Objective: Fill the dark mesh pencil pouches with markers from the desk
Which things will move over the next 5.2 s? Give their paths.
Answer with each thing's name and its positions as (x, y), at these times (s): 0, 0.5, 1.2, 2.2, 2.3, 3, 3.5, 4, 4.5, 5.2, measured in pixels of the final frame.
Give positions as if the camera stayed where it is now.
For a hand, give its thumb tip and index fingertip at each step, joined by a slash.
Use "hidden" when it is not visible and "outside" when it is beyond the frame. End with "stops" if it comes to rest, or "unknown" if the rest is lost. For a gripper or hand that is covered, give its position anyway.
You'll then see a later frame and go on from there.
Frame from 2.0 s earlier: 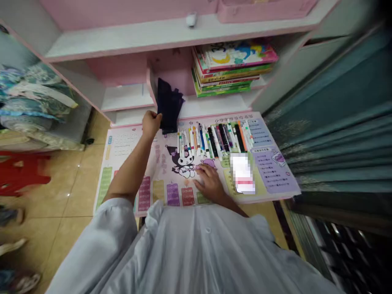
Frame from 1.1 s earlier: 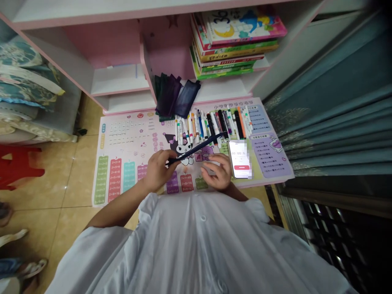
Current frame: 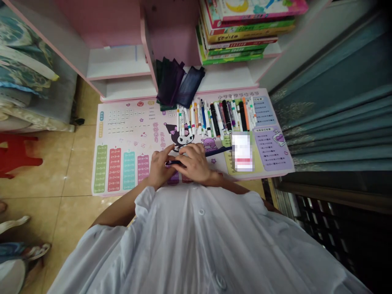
left hand: (173, 162)/(174, 147) (177, 161)/(176, 159) stops
right hand: (172, 163)/(176, 160) (178, 159)/(179, 161) (180, 158)/(181, 162) (184, 157)/(186, 162) (184, 157)/(186, 162) (186, 157)/(188, 161) (188, 156)/(189, 161) (189, 155)/(190, 160) (193, 154)/(194, 159) (195, 154)/(196, 158)

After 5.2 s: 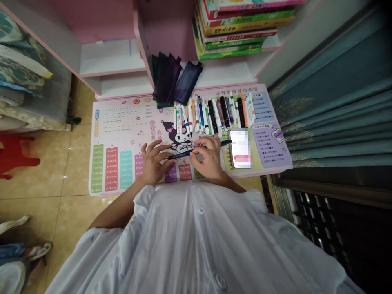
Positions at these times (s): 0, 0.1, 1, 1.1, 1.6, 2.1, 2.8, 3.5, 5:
dark blue mesh pencil pouch: (198, 150) (198, 150) (197, 150) (197, 150) (197, 149) (196, 149) (196, 149) (195, 149) (190, 158)
right hand: (193, 152)/(194, 157) (193, 151)/(194, 156) (201, 149)/(201, 153) (201, 148)/(201, 153) (208, 146)/(208, 150) (214, 144)/(214, 148) (223, 142)/(223, 145) (229, 141)/(229, 144) (218, 135)/(216, 140)

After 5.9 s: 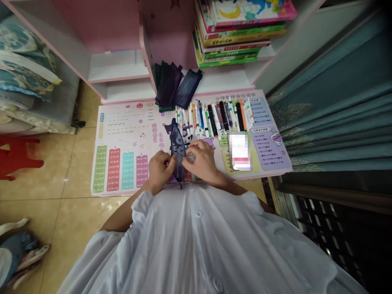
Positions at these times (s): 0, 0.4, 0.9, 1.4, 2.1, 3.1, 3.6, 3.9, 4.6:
dark blue mesh pencil pouch: (178, 151) (170, 149) stops
white marker with pink end: (188, 123) (188, 123) (188, 123) (189, 119) (168, 144) (170, 148) stops
white marker with green label: (185, 123) (185, 123) (185, 123) (185, 123) (185, 123) (184, 120) (180, 125) (167, 140) (169, 144)
left hand: (173, 156)/(169, 166) (166, 152)/(161, 163) (166, 150)/(163, 158) (164, 149)/(162, 154) stops
right hand: (184, 157)/(186, 157) (184, 145)/(185, 146) (192, 126)/(194, 126) (192, 128)/(196, 128) (172, 152)/(174, 150) (184, 126)/(187, 125) (182, 135)/(184, 138) (169, 150)/(172, 153) (181, 127)/(182, 129)

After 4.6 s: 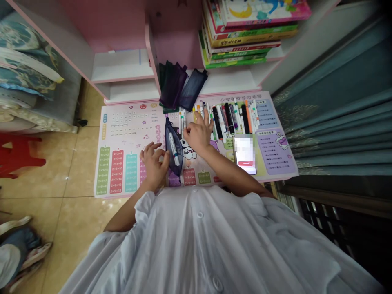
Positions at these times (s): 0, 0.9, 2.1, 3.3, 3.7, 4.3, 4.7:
white marker with purple end: (185, 123) (176, 138) (173, 150) hidden hidden hidden hidden
white marker with teal band: (182, 124) (182, 124) (182, 123) (173, 146) (174, 149) stops
slim white pen with orange band: (179, 121) (179, 121) (179, 121) (179, 121) (179, 121) (184, 121) (174, 144)
right hand: (186, 129)/(186, 131) (179, 149)/(181, 151) (181, 132)/(185, 129) (173, 156)/(176, 152) (180, 125)/(183, 126) (183, 133)/(186, 135) (177, 156)/(179, 157)

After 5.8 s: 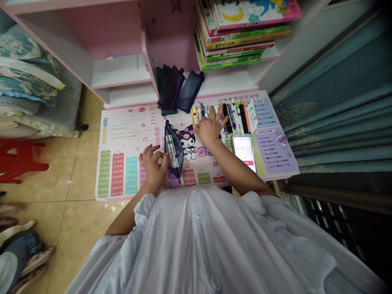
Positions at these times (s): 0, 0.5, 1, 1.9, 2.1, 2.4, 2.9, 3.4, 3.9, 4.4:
light orange pen: (197, 116) (197, 117) (176, 147) (176, 150) (176, 150) (176, 150) (176, 150) (176, 150) (176, 150) hidden
yellow marker: (193, 119) (193, 119) (193, 119) (193, 119) (193, 119) (191, 119) (178, 138) (173, 146) (179, 152) (179, 152)
right hand: (198, 124)/(199, 121) (198, 124)/(199, 122) (179, 158)/(181, 159) (190, 130)/(191, 131) (191, 127)/(193, 125) (188, 128)/(191, 123) (181, 151)/(184, 155) (174, 155)/(177, 153) (191, 132)/(184, 127) (193, 133)/(187, 131)

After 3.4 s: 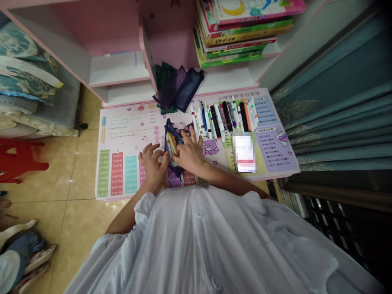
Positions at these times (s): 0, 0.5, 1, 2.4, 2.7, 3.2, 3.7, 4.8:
yellow marker: (172, 145) (178, 152) (178, 152) hidden hidden hidden hidden hidden
left hand: (166, 153)/(165, 157) (164, 153)/(166, 154) (167, 155)/(168, 156) (203, 157)/(198, 153) (202, 154)/(199, 152) (200, 152)/(200, 151) (197, 152)/(197, 154) (190, 153)/(191, 155)
right hand: (173, 154)/(176, 152) (190, 131)/(184, 125) (192, 132)/(187, 130) (205, 152)/(202, 151) stops

